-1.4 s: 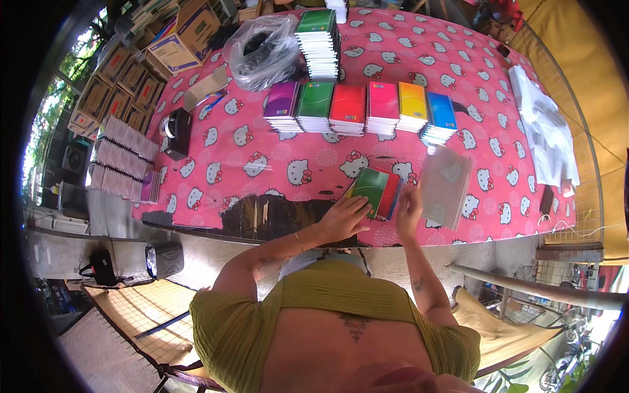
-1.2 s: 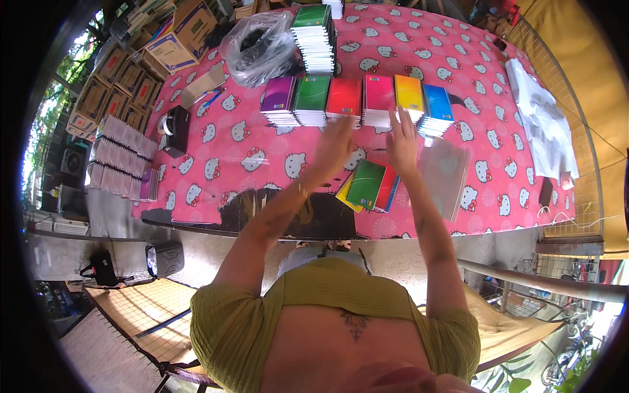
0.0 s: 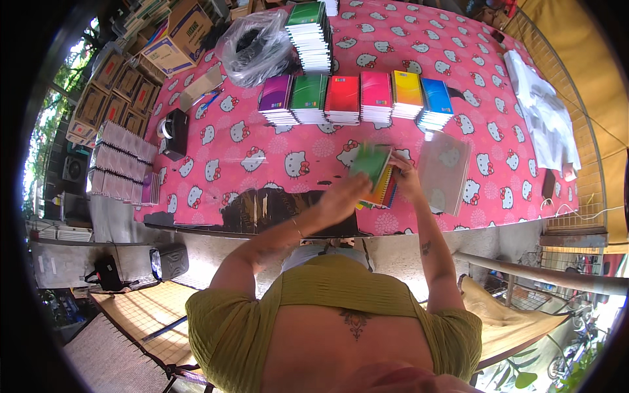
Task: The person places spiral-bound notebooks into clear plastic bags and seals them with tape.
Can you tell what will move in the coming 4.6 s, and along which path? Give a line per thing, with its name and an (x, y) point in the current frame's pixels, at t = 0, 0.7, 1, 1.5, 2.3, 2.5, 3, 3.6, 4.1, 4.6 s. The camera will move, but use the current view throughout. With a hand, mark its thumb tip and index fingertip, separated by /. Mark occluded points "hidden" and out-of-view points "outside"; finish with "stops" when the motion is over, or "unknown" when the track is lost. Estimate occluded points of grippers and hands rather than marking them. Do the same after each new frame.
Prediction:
stack of colorful spiral notebooks: (379, 188) (370, 186) (370, 182) (370, 184) (351, 183) (290, 195) (232, 181) (234, 185) stops
green spiral notebook: (369, 164) (375, 189) (372, 188) (372, 190) (340, 197) hidden hidden hidden hidden hidden
yellow spiral notebook: (407, 87) (387, 164) (377, 161) (377, 161) hidden hidden hidden hidden hidden hidden
purple spiral notebook: (275, 92) (275, 92) (275, 90) (334, 109) (342, 186) (258, 193) hidden hidden hidden hidden
left hand: (357, 187)/(368, 175) (380, 157)/(379, 149) (287, 113)/(292, 95) (322, 142)/(330, 125) (323, 199)/(324, 174) (276, 215)/(270, 196) (236, 197)/(220, 167) (237, 202)/(226, 173) (236, 203)/(227, 176) (238, 200)/(229, 169)
right hand: (396, 166)/(391, 157) (390, 129)/(393, 118) (374, 189)/(390, 171) (391, 184)/(401, 175) (355, 177)/(353, 170) (299, 172)/(297, 164) (226, 197)/(240, 161) (228, 201)/(239, 167) (232, 203)/(243, 170) (237, 197)/(245, 167)

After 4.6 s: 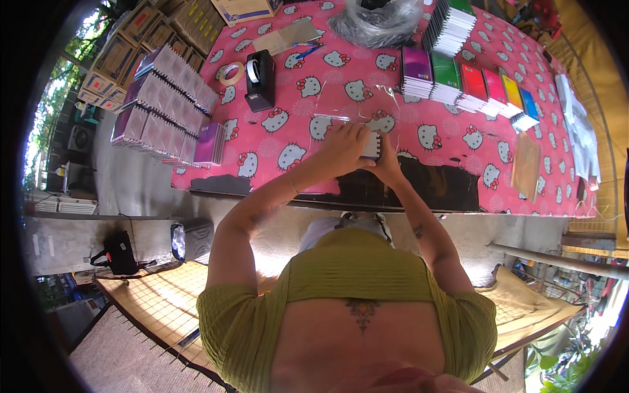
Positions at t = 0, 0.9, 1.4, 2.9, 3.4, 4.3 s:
stack of colorful spiral notebooks: (368, 146) (358, 124) (358, 122) (358, 124) (364, 120) (354, 122)
left hand: (371, 166)/(363, 128) (339, 103)/(334, 117) (327, 166)/(328, 161) (355, 131)/(358, 126) (351, 123)/(355, 117) (256, 107)/(253, 110)
right hand: (357, 163)/(373, 130) (381, 125)/(381, 124) (388, 172)/(389, 163) (350, 152)/(350, 134) (369, 139)/(367, 118) (366, 142)/(364, 124)

